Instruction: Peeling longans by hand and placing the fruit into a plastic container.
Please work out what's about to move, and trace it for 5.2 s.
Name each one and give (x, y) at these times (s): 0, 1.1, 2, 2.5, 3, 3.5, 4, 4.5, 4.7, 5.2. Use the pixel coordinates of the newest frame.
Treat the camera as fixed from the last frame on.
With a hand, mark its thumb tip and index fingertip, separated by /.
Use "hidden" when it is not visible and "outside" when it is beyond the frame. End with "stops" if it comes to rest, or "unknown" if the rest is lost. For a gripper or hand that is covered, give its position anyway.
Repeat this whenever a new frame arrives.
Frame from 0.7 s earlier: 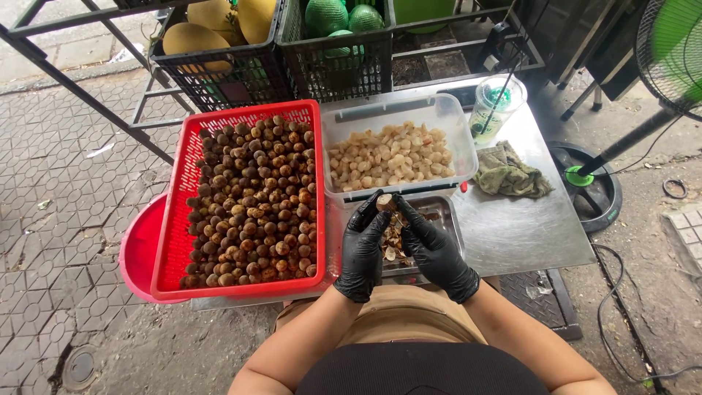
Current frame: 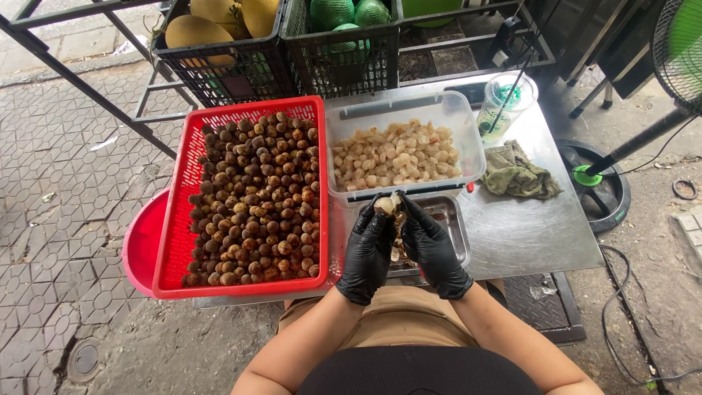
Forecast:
longan fruit: (385, 205) (398, 222) (385, 228) (389, 224) (395, 226) (402, 227) (405, 230) (400, 230) (402, 229) (386, 221)
small red-handled knife: hidden hidden (408, 228) (414, 220) (433, 230) hidden hidden hidden (428, 261) (433, 222)
left hand: (379, 212)/(387, 197) (394, 231)/(397, 205) (386, 225)/(401, 216) (382, 225)/(392, 216) (394, 234)/(396, 207) (394, 231)/(401, 216) (395, 232)/(402, 215) (401, 236)/(399, 214) (397, 233)/(405, 214) (379, 224)/(390, 201)
right hand: (407, 225)/(401, 200) (413, 252)/(412, 215) (421, 251)/(416, 230) (435, 240)/(434, 218) (434, 243)/(436, 217) (417, 247)/(411, 221) (416, 240)/(411, 221) (416, 241)/(410, 225) (423, 234)/(411, 223) (436, 235)/(432, 217)

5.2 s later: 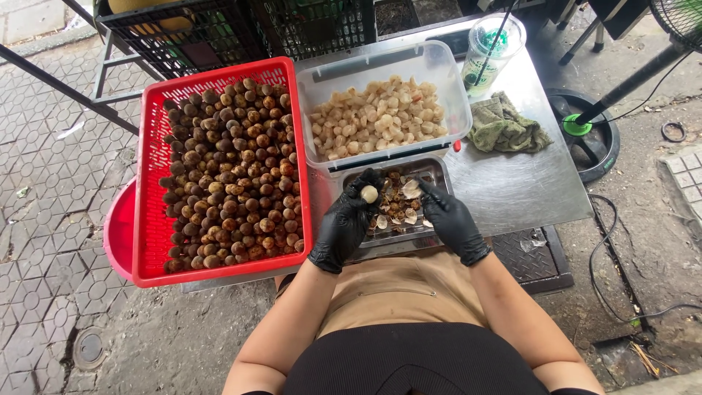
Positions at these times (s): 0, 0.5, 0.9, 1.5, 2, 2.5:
small red-handled knife: (420, 191) hidden hidden hidden (439, 137) (422, 199)
left hand: (362, 198)/(373, 173) (377, 199)/(374, 177) (376, 199)/(375, 176) (380, 197)/(359, 162) (347, 106)/(329, 80) (285, 162)/(277, 151)
right hand: (424, 204)/(419, 186) (399, 217)/(387, 186) (395, 214)/(388, 185) (382, 204)/(379, 178) (437, 108)/(428, 95) (418, 177)/(406, 158)

